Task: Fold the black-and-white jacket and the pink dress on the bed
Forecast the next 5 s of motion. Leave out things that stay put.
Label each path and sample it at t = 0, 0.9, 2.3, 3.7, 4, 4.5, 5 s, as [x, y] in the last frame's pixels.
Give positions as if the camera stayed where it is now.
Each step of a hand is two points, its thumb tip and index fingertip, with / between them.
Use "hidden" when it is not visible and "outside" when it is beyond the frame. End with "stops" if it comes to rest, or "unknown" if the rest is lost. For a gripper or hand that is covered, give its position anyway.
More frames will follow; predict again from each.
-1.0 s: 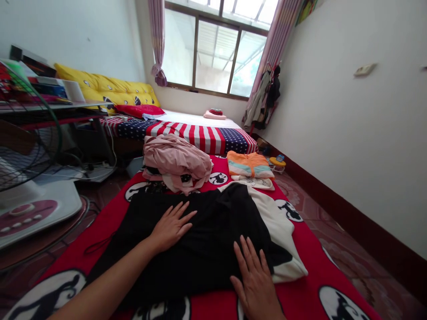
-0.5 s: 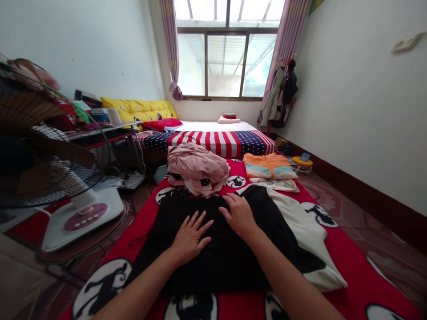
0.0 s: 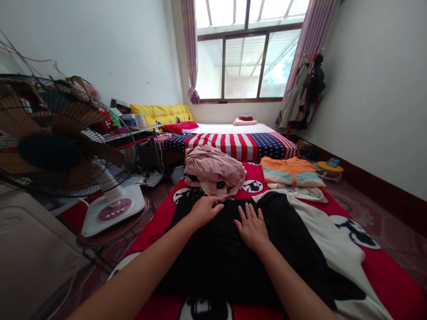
black-and-white jacket: [250, 249] [239, 245] [237, 248] [260, 241] [289, 236] [301, 255] [308, 256]
left hand: [222, 209]/[223, 205] [211, 216]/[206, 202] [194, 224]/[202, 218] [164, 223]/[166, 219] [234, 208]/[230, 197] [298, 243]/[299, 220] [307, 251]/[297, 218]
right hand: [236, 219]/[239, 206] [268, 201]/[268, 202] [272, 228]/[267, 217] [201, 213]/[200, 212] [304, 201]/[299, 195] [342, 247]/[338, 243] [371, 279]/[387, 277]

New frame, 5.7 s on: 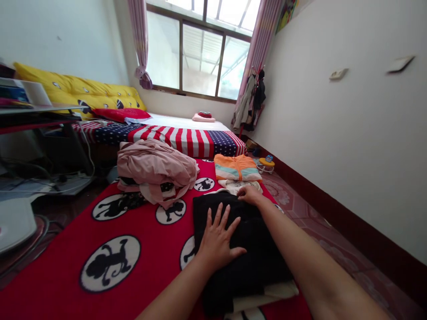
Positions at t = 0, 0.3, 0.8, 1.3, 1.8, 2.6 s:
black-and-white jacket: [244, 249] [244, 247] [240, 241] [238, 246] [238, 246] [234, 251]
left hand: [247, 252]/[241, 218] [247, 252]/[243, 216] [246, 250]/[240, 216] [237, 226]/[229, 205] [221, 218]/[215, 203] [220, 286]/[210, 236]
right hand: [239, 197]/[237, 195] [241, 192]/[240, 190] [234, 192]/[233, 189] [236, 200]/[239, 193] [239, 203]/[240, 194] [236, 280]/[236, 248]

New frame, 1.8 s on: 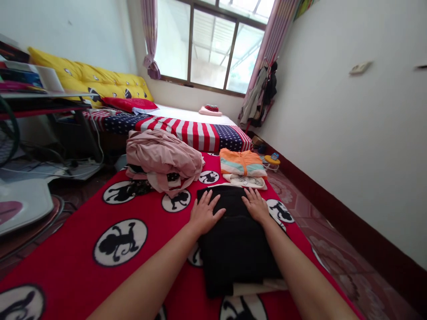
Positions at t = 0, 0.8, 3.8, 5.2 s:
black-and-white jacket: [239, 238] [236, 241] [253, 284] [242, 160]
left hand: [224, 210]/[219, 196] [220, 272]/[213, 225] [201, 286]/[203, 253] [225, 165]/[220, 162]
right hand: [243, 197]/[244, 189] [237, 268]/[238, 239] unknown

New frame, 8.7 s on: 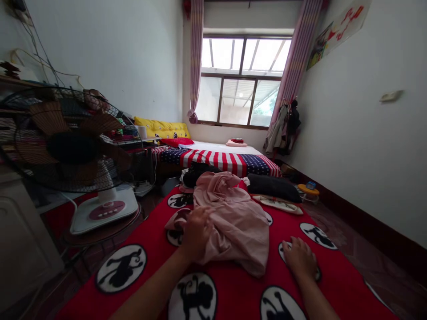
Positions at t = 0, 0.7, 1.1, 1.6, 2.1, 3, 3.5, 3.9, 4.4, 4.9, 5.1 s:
pink dress: [228, 222] [221, 224] [225, 221] [265, 222] [260, 252] [250, 223] [235, 252] [231, 248] [234, 277] [234, 277] [234, 282]
left hand: [210, 223]/[213, 214] [190, 223]/[190, 215] [190, 223]/[190, 215] [191, 225]/[190, 215] [191, 225]/[194, 220] [192, 222]/[196, 218] [188, 223]/[186, 212] [174, 213]/[177, 212] [165, 214]/[166, 211] [158, 254]/[168, 238] [173, 255]/[183, 235]
right hand: [286, 243]/[292, 239] [244, 205]/[243, 200] [203, 220]/[210, 209] unknown

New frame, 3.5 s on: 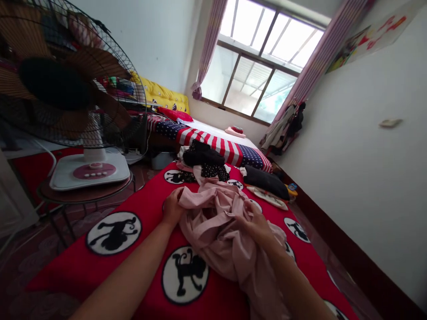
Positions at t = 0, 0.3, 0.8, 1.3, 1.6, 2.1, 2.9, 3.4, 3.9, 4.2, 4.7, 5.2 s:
pink dress: [227, 233] [226, 230] [225, 254] [225, 254] [224, 258] [244, 267] [219, 231] [224, 225] [216, 223] [213, 221] [230, 253] [237, 247]
left hand: [187, 200]/[186, 189] [175, 188]/[177, 187] [167, 187]/[168, 184] [155, 224]/[165, 210] [169, 227]/[181, 211] [161, 215]/[169, 205] [196, 190]/[196, 190] [216, 296]/[235, 277] [201, 181]/[200, 172] [169, 224]/[177, 212] [214, 272]/[206, 273] [251, 215]/[250, 202]
right hand: [238, 217]/[243, 202] [240, 199]/[232, 199] [252, 298]/[250, 266] outside/[264, 279] [255, 308]/[255, 285] outside/[350, 315] [267, 235]/[266, 226] [235, 279]/[228, 277] [233, 289]/[225, 261] [208, 276]/[207, 240] [307, 267]/[299, 258] [301, 275]/[305, 263]

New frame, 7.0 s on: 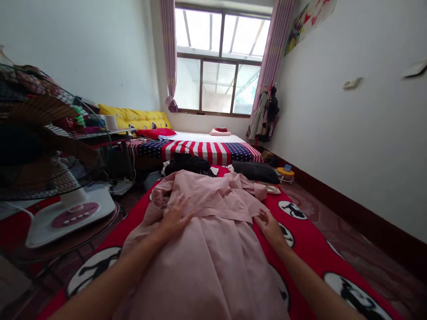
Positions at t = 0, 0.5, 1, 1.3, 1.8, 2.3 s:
left hand: [192, 213]/[190, 198] [186, 223]/[187, 211] stops
right hand: [255, 217]/[257, 209] [256, 229]/[254, 230] [257, 229]/[254, 229] [257, 228]/[254, 229] [257, 229]/[254, 229] [249, 238]/[250, 230]

